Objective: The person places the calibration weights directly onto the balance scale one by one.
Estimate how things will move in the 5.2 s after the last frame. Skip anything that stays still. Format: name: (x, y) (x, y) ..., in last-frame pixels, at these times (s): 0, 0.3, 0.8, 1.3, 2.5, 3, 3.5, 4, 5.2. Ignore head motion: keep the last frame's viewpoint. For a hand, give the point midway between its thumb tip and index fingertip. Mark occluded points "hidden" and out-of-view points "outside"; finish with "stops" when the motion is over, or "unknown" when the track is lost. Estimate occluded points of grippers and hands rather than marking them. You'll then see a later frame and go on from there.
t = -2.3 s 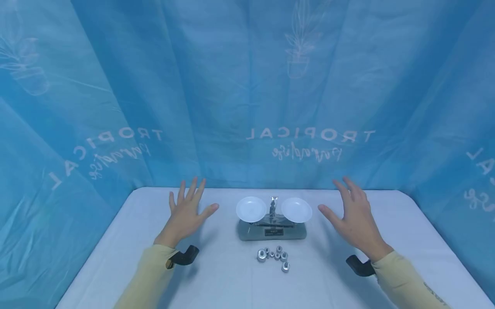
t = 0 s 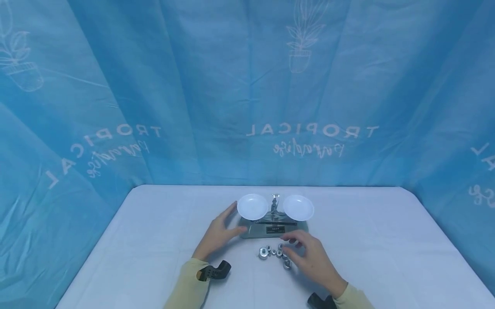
medium silver calibration weight: (286, 255) (286, 255) (285, 254) (286, 255) (285, 251) (286, 241) (290, 228) (296, 214) (301, 203)
left hand: (243, 214) (248, 217) (251, 221) (252, 225) unknown
right hand: (282, 244) (282, 247) (282, 251) (283, 253) (286, 246) (287, 239) (292, 226) (299, 211) (304, 199)

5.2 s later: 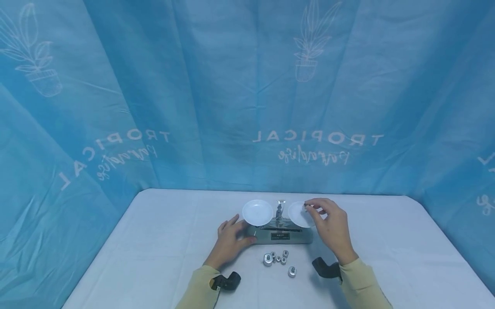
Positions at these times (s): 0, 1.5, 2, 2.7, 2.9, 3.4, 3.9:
right hand: (309, 205) (310, 206) (311, 204) (311, 207) (309, 208) (305, 212) (295, 221)

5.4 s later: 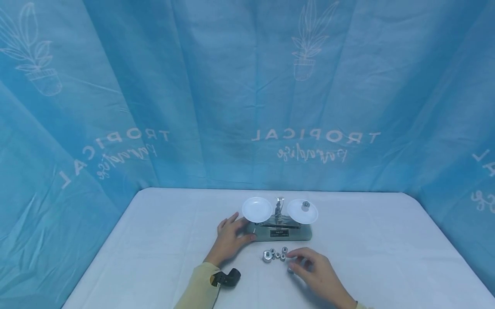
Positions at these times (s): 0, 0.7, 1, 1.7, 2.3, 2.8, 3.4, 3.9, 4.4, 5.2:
medium silver calibration weight: (291, 269) (291, 268) (292, 268) (291, 267) (293, 260) (293, 254) (292, 243) (296, 233) (302, 223) (305, 218)
right hand: (287, 260) (289, 266) (290, 266) (291, 264) (292, 257) (292, 249) (292, 240) (296, 230) (303, 221) (307, 214)

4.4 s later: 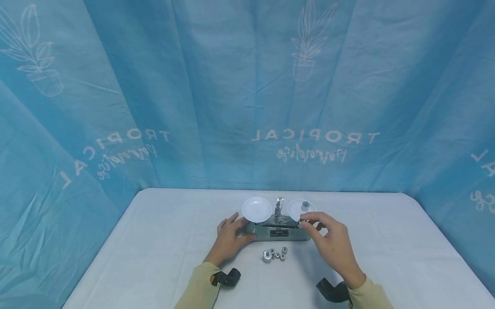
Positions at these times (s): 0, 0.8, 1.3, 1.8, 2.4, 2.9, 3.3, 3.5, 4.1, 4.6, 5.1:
right hand: (302, 221) (306, 214) (307, 213) (308, 213) (309, 214) (309, 214) (309, 214) (309, 213) (311, 211) (311, 210) (304, 214)

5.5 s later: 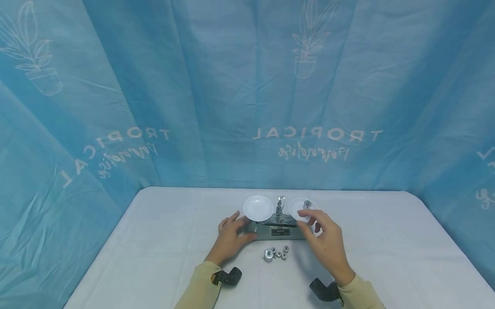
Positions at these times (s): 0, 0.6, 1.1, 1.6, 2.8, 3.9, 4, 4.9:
right hand: (300, 219) (290, 229) (284, 237) (284, 241) (286, 248) (285, 250) (285, 249) (286, 245)

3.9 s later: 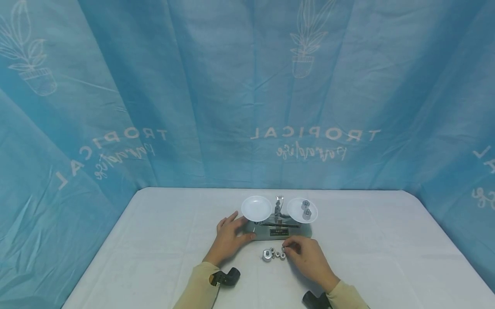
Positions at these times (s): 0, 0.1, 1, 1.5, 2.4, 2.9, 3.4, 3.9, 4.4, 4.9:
small silver calibration weight: (285, 250) (285, 250) (283, 248) (282, 245) (283, 238) (284, 233) (288, 225) (292, 216) (293, 210) (293, 206)
right hand: (284, 249) (284, 249) (284, 245) (284, 243) (284, 238) (285, 234) (289, 226) (293, 215) (295, 209) (295, 204)

